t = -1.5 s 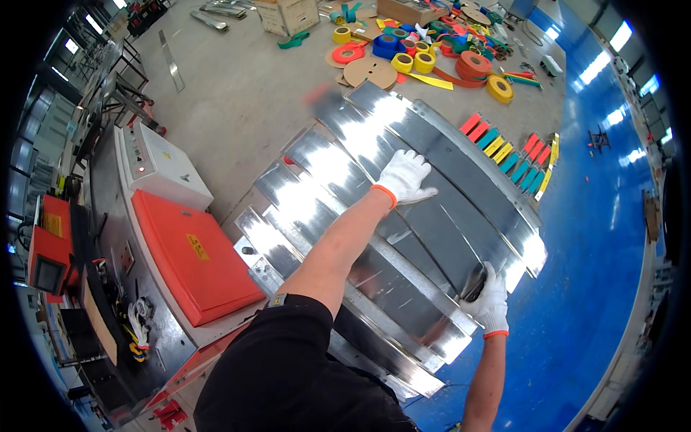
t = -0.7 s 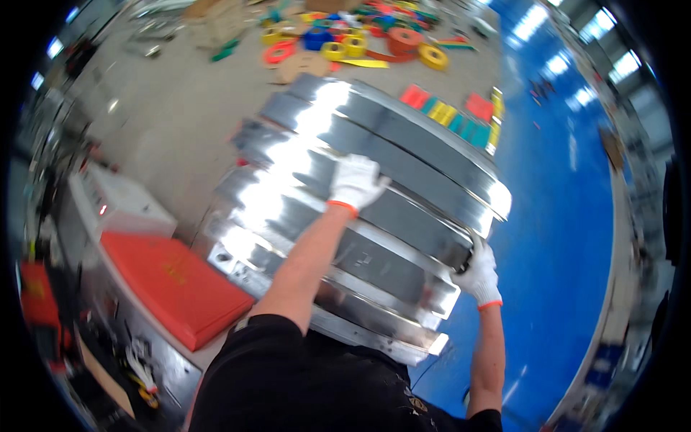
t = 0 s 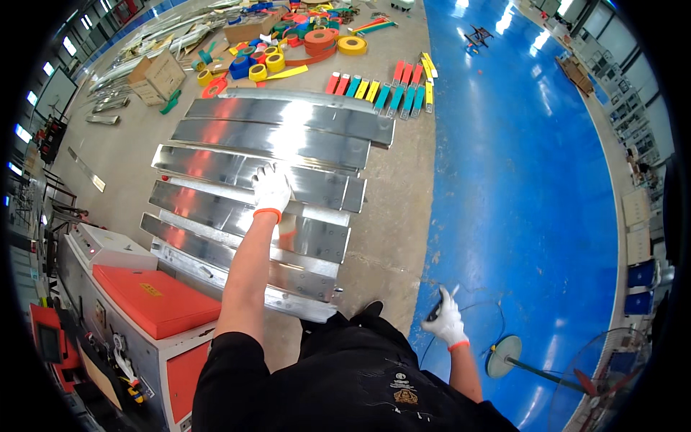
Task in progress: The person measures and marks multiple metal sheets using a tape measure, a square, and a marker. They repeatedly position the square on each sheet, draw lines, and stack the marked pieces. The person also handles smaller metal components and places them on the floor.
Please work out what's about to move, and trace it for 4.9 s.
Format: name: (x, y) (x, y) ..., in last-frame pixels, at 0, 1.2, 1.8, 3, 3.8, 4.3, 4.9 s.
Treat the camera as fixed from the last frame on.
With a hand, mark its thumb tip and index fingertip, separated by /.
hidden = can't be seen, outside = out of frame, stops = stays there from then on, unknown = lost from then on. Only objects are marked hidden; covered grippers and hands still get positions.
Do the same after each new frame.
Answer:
small metal template plate with holes: hidden (350, 126) (383, 131) stops
white marker with black end: (444, 302) (378, 108) (410, 150) (406, 144) (436, 128) (424, 118) (406, 145)
long shiny metal sheet: (254, 176) (271, 154) stops
left hand: (284, 177)/(275, 165) (355, 127)/(349, 108) (370, 151)/(384, 112) (374, 148)/(386, 111) stops
right hand: (423, 324)/(445, 290) (375, 146)/(373, 113) (399, 145)/(406, 139) (394, 142)/(401, 134) (427, 120)/(428, 118) (417, 116)/(418, 113) (405, 143)/(405, 137)

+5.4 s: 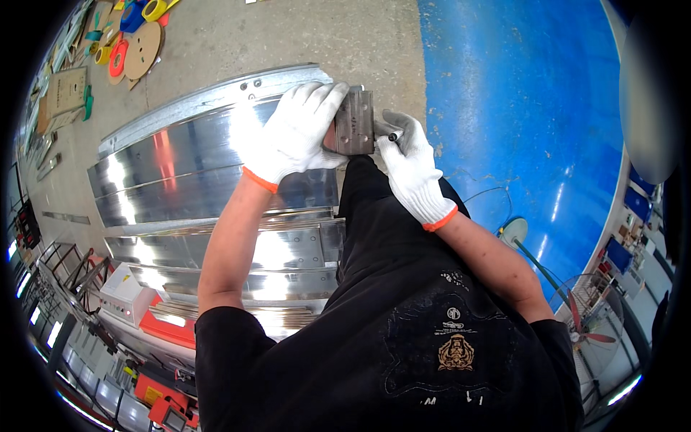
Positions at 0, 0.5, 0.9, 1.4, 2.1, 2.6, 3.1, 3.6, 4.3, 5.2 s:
small metal template plate with holes: (352, 122) (352, 123) (350, 126) (347, 129) (354, 123) (353, 122) (353, 120) (353, 116) (355, 121) (374, 116)
white marker with black end: (393, 136) (403, 121) (374, 121) (359, 99) (393, 106) (384, 107) (371, 150) (359, 155) (388, 145) (501, 154)
right hand: (383, 137)/(387, 116) (390, 122)/(387, 100) (359, 125)/(358, 108) (341, 105)/(347, 96) (380, 108)/(380, 96) (372, 111)/(372, 97) (357, 156)/(353, 139) (350, 151)/(345, 137) (377, 148)/(374, 135) (509, 155)/(502, 143)

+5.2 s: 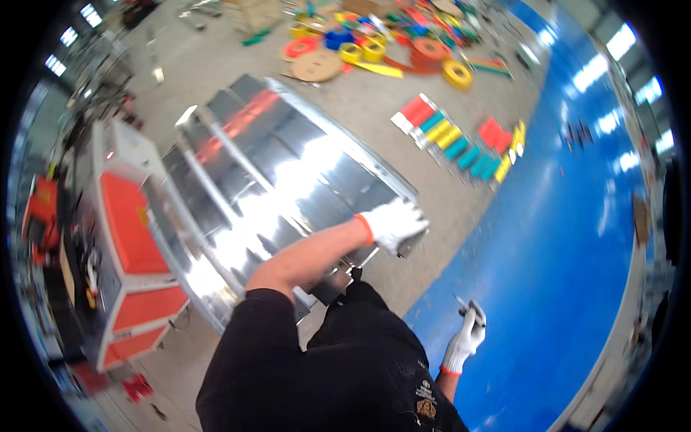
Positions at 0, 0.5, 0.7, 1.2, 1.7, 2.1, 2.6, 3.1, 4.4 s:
small metal template plate with holes: (410, 240) (366, 356) (326, 402) (212, 380) (182, 289) (216, 199) (223, 180) stops
white marker with black end: (466, 307) (446, 327) (385, 354) hidden hidden hidden (259, 179) (182, 229) (130, 204)
tape measure: hidden hidden (96, 272) (96, 272) (96, 272) (96, 272) (101, 267) (96, 219) (123, 201)
left hand: (393, 252)/(420, 222) (377, 360)/(355, 322) (341, 396)/(305, 379) (226, 400)/(183, 385) (170, 357)/(151, 349) (113, 289)/(99, 276) (101, 274)/(100, 266) (98, 224)/(100, 218) (133, 198)/(140, 198)
right hand: (472, 308)/(471, 301) (436, 325)/(435, 314) (369, 357)/(366, 344) (215, 379)/(210, 362) (188, 283)/(194, 272) (226, 191)/(236, 183) (242, 180)/(256, 172) (181, 211)/(188, 205) (125, 203)/(139, 198)

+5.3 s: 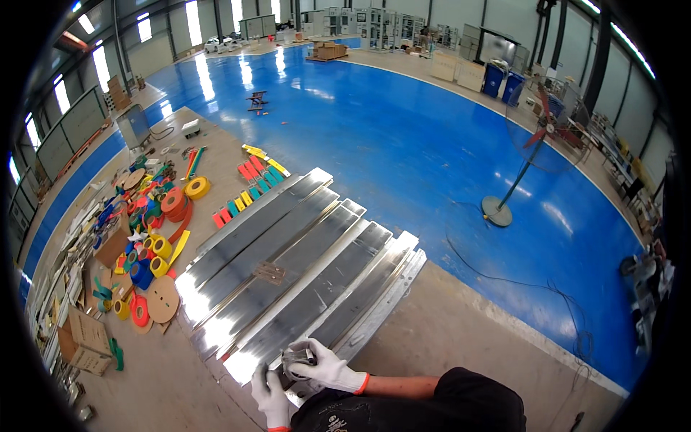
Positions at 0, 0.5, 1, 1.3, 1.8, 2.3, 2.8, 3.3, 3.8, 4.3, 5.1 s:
white marker with black end: (300, 360) hidden hidden hidden (359, 347) hidden hidden hidden hidden hidden (314, 311)
tape measure: (296, 363) (330, 351) (340, 356) (339, 359) (333, 360) (331, 361) (329, 359) (323, 362) (321, 362) (318, 354) (299, 327)
left hand: (275, 373)/(267, 365) (302, 378)/(279, 349) (299, 375)/(282, 345) (296, 376)/(280, 350) (297, 381)/(275, 362) (298, 388)/(271, 359) (297, 386)/(276, 362) (292, 389)/(271, 360) (294, 389)/(273, 360) (295, 389)/(275, 360) (292, 379)/(279, 355)
right hand: (291, 366)/(291, 348) (322, 351)/(326, 334) (327, 350)/(334, 335) (326, 354)/(334, 339) (320, 356)/(327, 340) (320, 358)/(327, 342) (320, 355)/(325, 340) (316, 358)/(321, 341) (315, 358)/(320, 343) (311, 358)/(317, 338) (300, 333)/(302, 311)

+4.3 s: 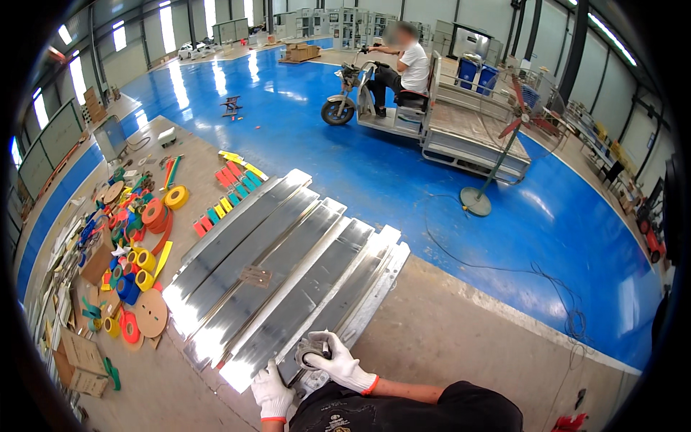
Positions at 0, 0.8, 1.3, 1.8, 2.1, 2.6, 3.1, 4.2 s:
white marker with black end: hidden (304, 310) (297, 315) (301, 314) (300, 315) (301, 315) (300, 315) (198, 395)
tape measure: (312, 352) (294, 324) (289, 326) (291, 325) (290, 327) (290, 327) (289, 326) (195, 403)
left hand: (293, 391)/(269, 363) (289, 381)/(273, 358) (286, 379)/(274, 358) (286, 376)/(274, 359) (287, 379)/(275, 359) (286, 381)/(275, 360) (286, 380)/(275, 360) (190, 410)/(196, 395)
right hand: (306, 357)/(310, 336) (292, 333)/(291, 311) (291, 335)/(286, 314) (290, 334)/(285, 313) (292, 335)/(287, 314) (292, 336)/(287, 315) (291, 336)/(286, 314) (199, 411)/(189, 391)

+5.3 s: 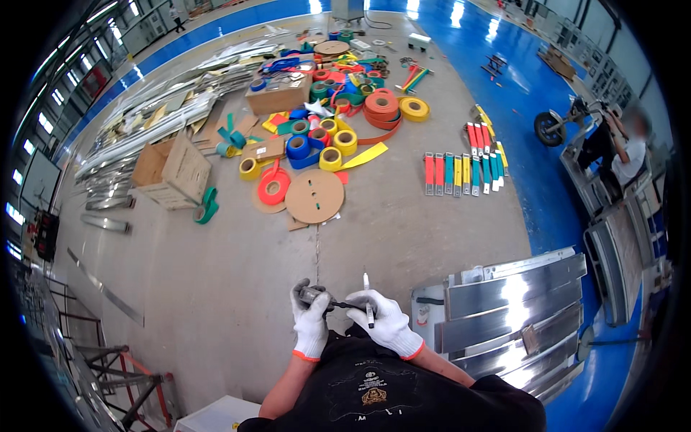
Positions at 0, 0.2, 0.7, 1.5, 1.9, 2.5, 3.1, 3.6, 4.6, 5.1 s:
white marker with black end: (368, 300) (389, 258) (418, 147) (439, 53) (441, 33) (442, 17) (423, 11) (411, 4) outside outside
tape measure: (311, 296) (326, 247) (340, 117) (427, 51) (434, 31) (438, 18) (422, 12) (413, 1) outside outside
left hand: (325, 296)/(306, 280) (335, 248)/(319, 237) (346, 115)/(337, 114) (433, 54)/(425, 46) (435, 34)/(431, 28) (434, 18)/(433, 20) (422, 13)/(421, 13) outside/(393, 0) outside outside
right hand: (350, 312)/(350, 298) (376, 262)/(374, 255) (410, 146)/(410, 144) (430, 51)/(431, 53) (435, 28)/(433, 32) (437, 18)/(439, 16) (423, 11)/(420, 13) (413, 5)/(412, 6) outside outside

